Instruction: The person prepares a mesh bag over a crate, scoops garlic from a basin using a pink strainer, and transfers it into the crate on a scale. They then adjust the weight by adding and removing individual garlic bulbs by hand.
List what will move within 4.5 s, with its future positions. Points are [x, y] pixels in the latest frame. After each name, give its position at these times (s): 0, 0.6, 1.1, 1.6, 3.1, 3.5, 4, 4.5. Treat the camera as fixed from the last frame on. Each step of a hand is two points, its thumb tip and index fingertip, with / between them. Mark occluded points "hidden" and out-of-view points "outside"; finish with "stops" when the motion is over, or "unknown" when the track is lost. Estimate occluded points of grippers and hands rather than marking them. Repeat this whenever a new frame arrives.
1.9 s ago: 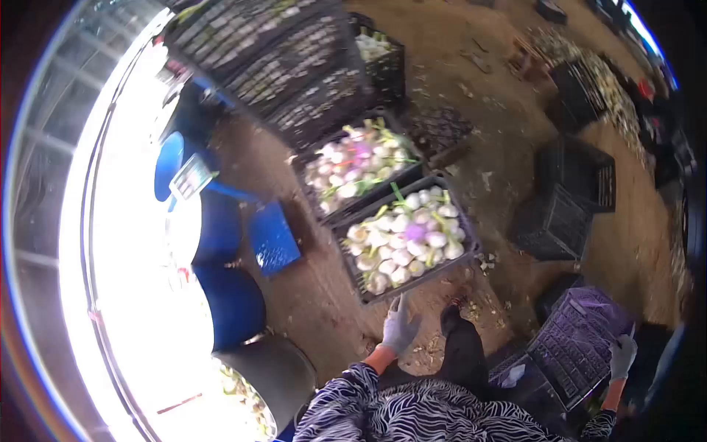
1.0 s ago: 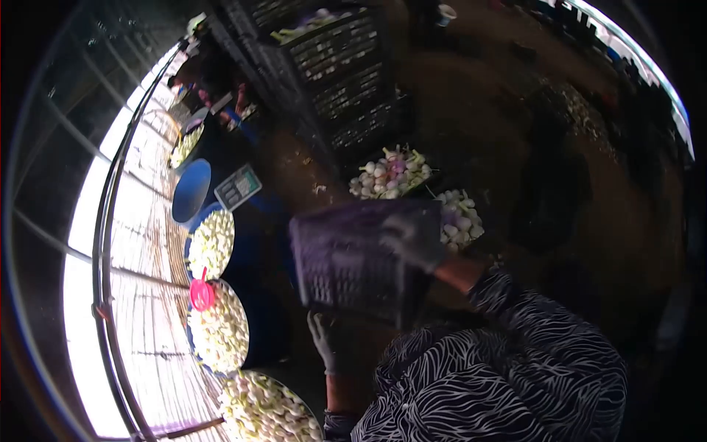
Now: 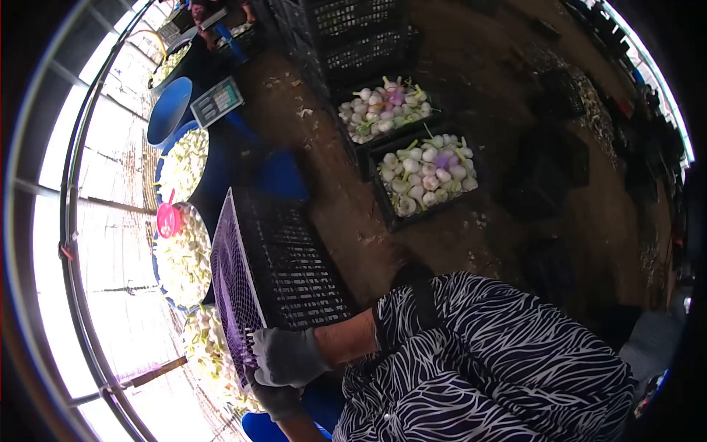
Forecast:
black plastic crate: [282, 282] [268, 268] [199, 186] [204, 187] [262, 175] [268, 179] [271, 178] [271, 170]
purple mesh bag: [234, 282] [233, 269] [190, 182] [196, 175] [258, 172] [264, 176] [271, 172] [270, 167]
left hand: [272, 366]/[262, 355] [255, 349]/[260, 339] [206, 268]/[208, 268] [183, 221]/[183, 208] [234, 193]/[230, 189] [235, 196]/[230, 193] [252, 209]/[268, 214] [279, 182]/[287, 180]
right hand: [276, 382]/[273, 369] [270, 366]/[262, 355] [217, 160]/[213, 134] [298, 143]/[300, 135] [259, 186]/[264, 180] [272, 181]/[280, 177] [309, 153]/[313, 155] [310, 154]/[312, 159]

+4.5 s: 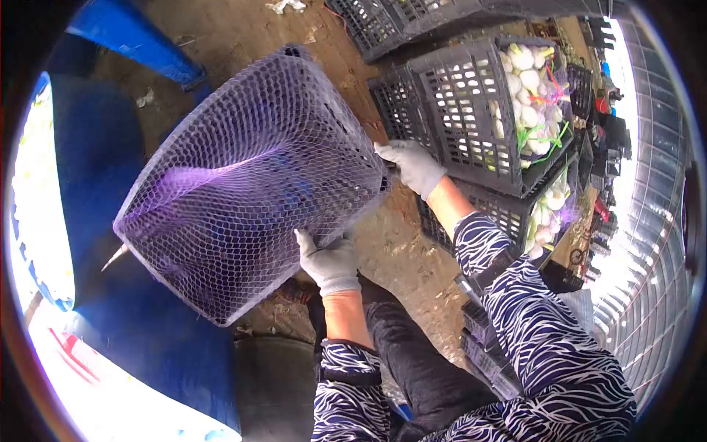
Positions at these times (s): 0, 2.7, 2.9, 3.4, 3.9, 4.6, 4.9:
black plastic crate: [254, 186] [261, 172] [251, 178] [243, 192] [196, 222] stops
purple mesh bag: [249, 177] [256, 187] [247, 178] [242, 197] [210, 196] [210, 196] hidden
left hand: [295, 229]/[306, 211] [289, 243]/[294, 232] [238, 280]/[235, 274] [230, 282]/[216, 275] [247, 340]/[227, 329] outside outside
right hand: [374, 146]/[371, 154] [368, 183]/[365, 182] [368, 176]/[365, 175] [367, 170]/[365, 167] [267, 171]/[261, 142] [256, 198]/[254, 181] unknown

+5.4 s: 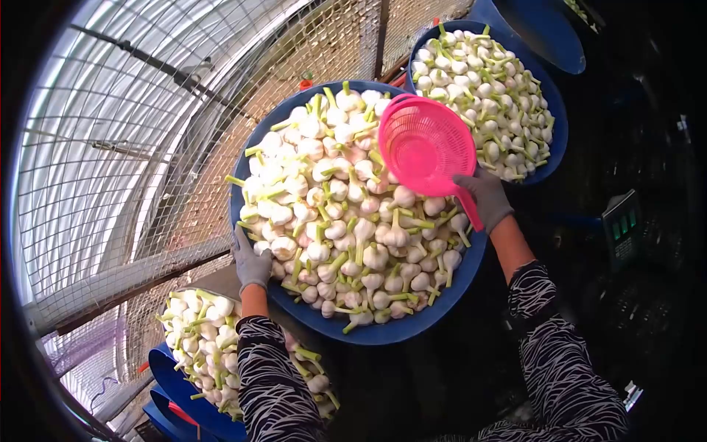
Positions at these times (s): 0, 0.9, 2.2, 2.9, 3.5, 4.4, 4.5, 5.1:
pink plastic strainer: [426, 146] [425, 200] [408, 211] [588, 273] [524, 218] [388, 206] [390, 205] [549, 245]
scoop of garlic bulbs: hidden hidden [380, 215] [508, 271] [515, 266] stops
scoop of garlic bulbs: hidden hidden hidden hidden hidden [377, 218] [378, 216] [535, 256]
left hand: [269, 249]/[235, 225] [278, 249]/[238, 229] [388, 227]/[346, 203] [545, 298]/[536, 267] [316, 289]/[329, 274] [342, 224]/[348, 217] [346, 225]/[348, 217] [524, 285]/[517, 267]
right hand: [457, 173]/[454, 171] [452, 208]/[457, 175] [413, 225]/[434, 200] [577, 295]/[603, 282] [535, 248]/[558, 216] [406, 217]/[414, 199] [411, 220]/[419, 194] [542, 285]/[562, 248]

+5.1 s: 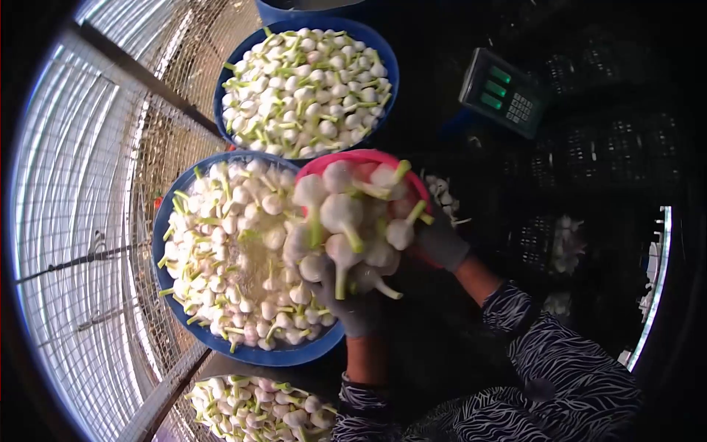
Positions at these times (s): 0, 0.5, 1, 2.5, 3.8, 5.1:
pink plastic strainer: [362, 199] [491, 160] [274, 233] [474, 192] [520, 251] [289, 142]
scoop of garlic bulbs: [351, 221] [465, 182] hidden hidden hidden hidden
left hand: [339, 261]/[332, 246] [372, 258]/[350, 245] [271, 320]/[282, 302] [421, 220]/[423, 207] [458, 216]/[462, 201] [260, 264]/[259, 263]
right hand: [391, 235]/[400, 180] [506, 188]/[520, 162] [305, 236]/[281, 206] [490, 216]/[508, 184] [526, 267]/[530, 264] [340, 154]/[339, 120]

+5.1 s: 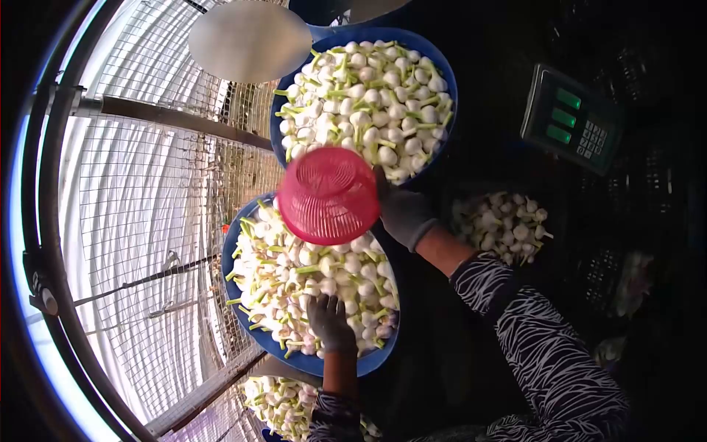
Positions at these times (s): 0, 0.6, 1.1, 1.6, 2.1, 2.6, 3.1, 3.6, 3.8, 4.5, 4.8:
pink plastic strainer: [329, 196] [408, 93] [391, 74] [385, 122] [367, 119] [464, 158] [514, 200] [397, 99] [372, 116] [360, 124] [384, 114]
scoop of garlic bulbs: hidden hidden hidden hidden [369, 121] [472, 172] [484, 216] hidden hidden hidden hidden
scoop of garlic bulbs: hidden hidden hidden hidden hidden hidden hidden hidden hidden [353, 128] [381, 114]
left hand: [309, 301]/[312, 294] [301, 173]/[282, 187] [304, 184]/[286, 190] [304, 172]/[290, 178] [305, 178]/[291, 186] [305, 176]/[303, 178] [298, 173]/[301, 175] [304, 172]/[290, 181] [304, 175]/[287, 180] [305, 177]/[292, 181] [309, 175]/[296, 177]
right hand: [384, 204]/[380, 168] [425, 126]/[443, 99] [416, 84]/[417, 57] [387, 150]/[387, 152] [391, 144]/[385, 139] [492, 188]/[496, 162] [530, 206]/[551, 179] [420, 109]/[426, 87] [387, 125]/[394, 120] [380, 139]/[382, 143] [409, 138]/[406, 137]

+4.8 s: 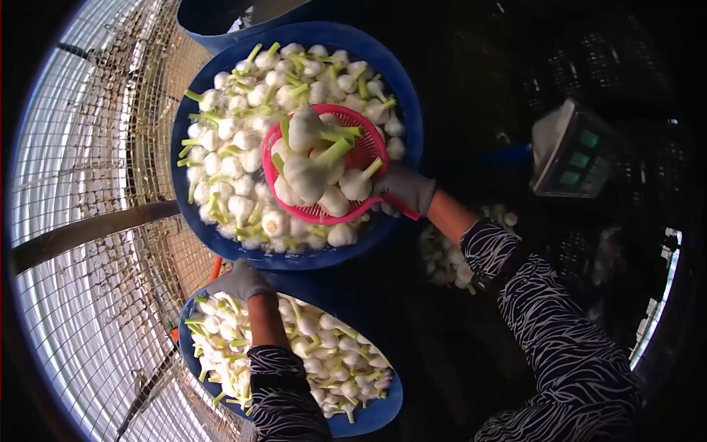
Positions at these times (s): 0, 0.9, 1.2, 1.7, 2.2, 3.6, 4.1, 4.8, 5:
pink plastic strainer: [325, 164] [505, 249] [347, 110] [297, 168] [289, 182] [493, 214] [329, 112] [272, 190] [276, 186]
scoop of garlic bulbs: hidden hidden hidden hidden [278, 197] [481, 256] hidden hidden hidden
left hand: [243, 257]/[228, 262] [229, 252]/[228, 250] [234, 257]/[229, 259] [237, 260]/[215, 272] [241, 255]/[226, 266] [230, 253]/[233, 254] [238, 259]/[230, 259] [239, 259]/[225, 268] [240, 258]/[227, 269]
right hand: [369, 195]/[362, 191] [526, 261]/[552, 233] [393, 133]/[401, 92] [318, 187]/[322, 183] [317, 204]/[322, 207] [515, 244]/[536, 220] [365, 127]/[366, 92] [293, 208]/[289, 208] [309, 209]/[305, 208]

